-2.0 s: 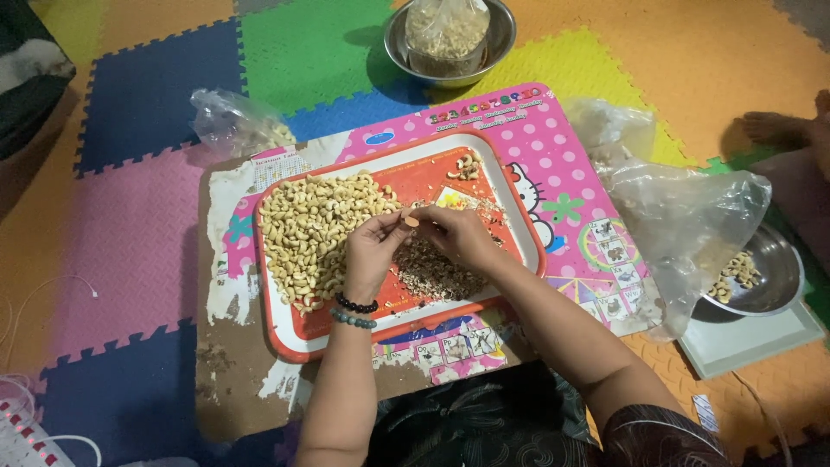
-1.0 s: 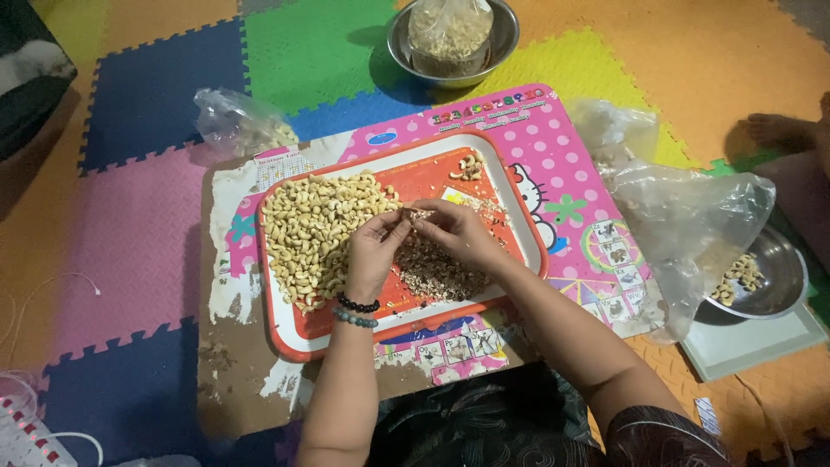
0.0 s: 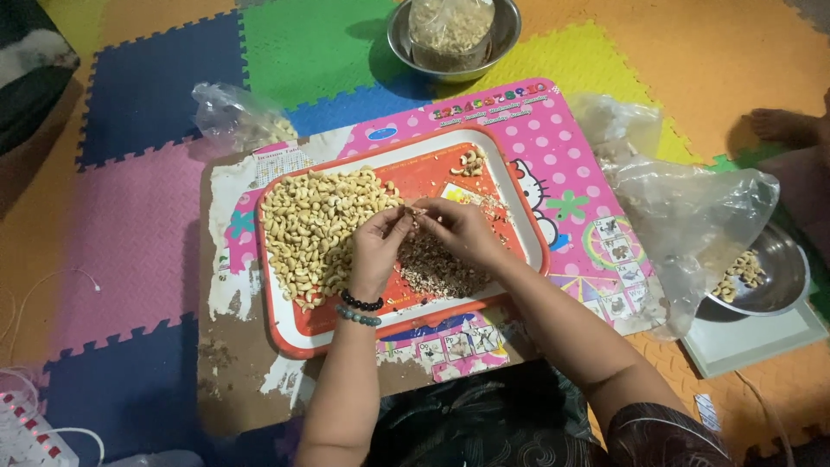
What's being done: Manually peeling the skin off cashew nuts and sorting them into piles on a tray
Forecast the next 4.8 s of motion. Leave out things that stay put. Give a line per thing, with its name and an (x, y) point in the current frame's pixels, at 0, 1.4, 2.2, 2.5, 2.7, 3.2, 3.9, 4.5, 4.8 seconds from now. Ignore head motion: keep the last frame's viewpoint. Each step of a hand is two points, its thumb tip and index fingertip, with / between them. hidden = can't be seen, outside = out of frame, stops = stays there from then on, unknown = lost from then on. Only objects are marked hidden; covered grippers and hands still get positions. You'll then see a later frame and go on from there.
small peeling knife: (421, 214) (425, 215) (485, 177) (487, 179) (463, 191) (440, 205) (417, 212) stops
cashew nut: hidden hidden hidden (478, 172) (447, 195) (421, 213) (403, 212) stops
left hand: (409, 215)/(410, 209) (415, 220)/(409, 212) (384, 212)/(370, 192) (406, 220)/(403, 206) (414, 221)/(412, 202) (410, 217)/(416, 208) (393, 211)/(395, 205) (401, 214)/(403, 207) (398, 215)/(404, 212)
right hand: (420, 219)/(412, 203) (429, 219)/(419, 211) (484, 181)/(479, 146) (481, 186)/(478, 160) (444, 201)/(449, 159) (419, 218)/(429, 173) (422, 217)/(412, 194) (418, 217)/(410, 202) (425, 219)/(413, 209)

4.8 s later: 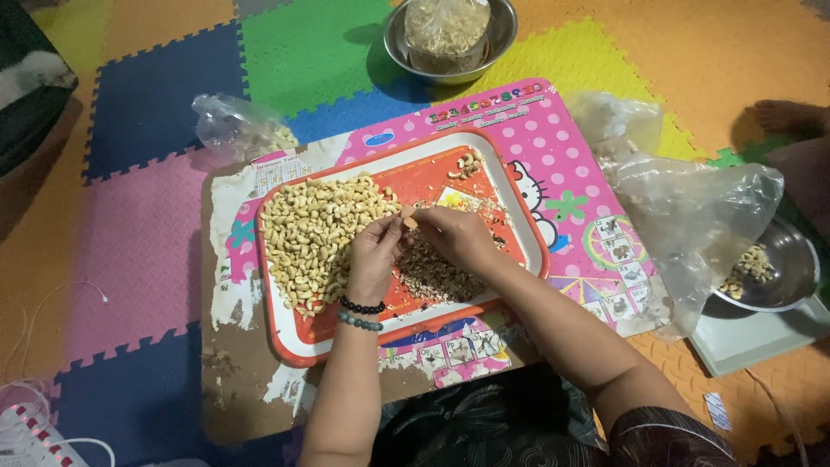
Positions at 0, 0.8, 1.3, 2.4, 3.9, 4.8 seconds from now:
small peeling knife: (416, 222) (419, 215) (417, 217) (419, 215) (429, 205) (429, 214)
left hand: (397, 220)/(403, 216) (395, 216)/(404, 216) (397, 218)/(405, 217) (404, 217)/(403, 212) (387, 210)/(401, 219) (396, 221)/(389, 206)
right hand: (424, 223)/(412, 214) (415, 219)/(408, 202) (418, 220)/(410, 207) (416, 219)/(410, 206) (423, 207)/(416, 201) (462, 188)/(463, 177)

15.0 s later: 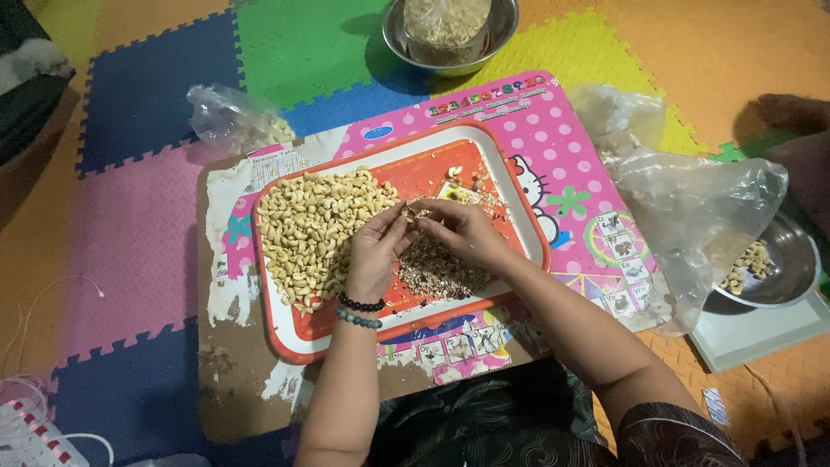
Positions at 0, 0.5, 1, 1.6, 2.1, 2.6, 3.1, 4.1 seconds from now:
small peeling knife: (418, 215) (418, 216) (422, 210) (422, 215) (424, 208) (419, 218) (475, 177) (446, 193)
left hand: (401, 219)/(401, 205) (403, 218)/(405, 207) (405, 217)/(405, 207) (413, 220)/(406, 204) (408, 218)/(405, 204) (407, 218)/(404, 207) (368, 208)/(348, 189) (405, 217)/(399, 196)
right hand: (420, 222)/(413, 202) (424, 222)/(414, 212) (421, 213)/(413, 203) (425, 218)/(415, 206) (426, 208)/(418, 199) (430, 225)/(415, 212) (471, 181)/(464, 154) (438, 202)/(435, 177)

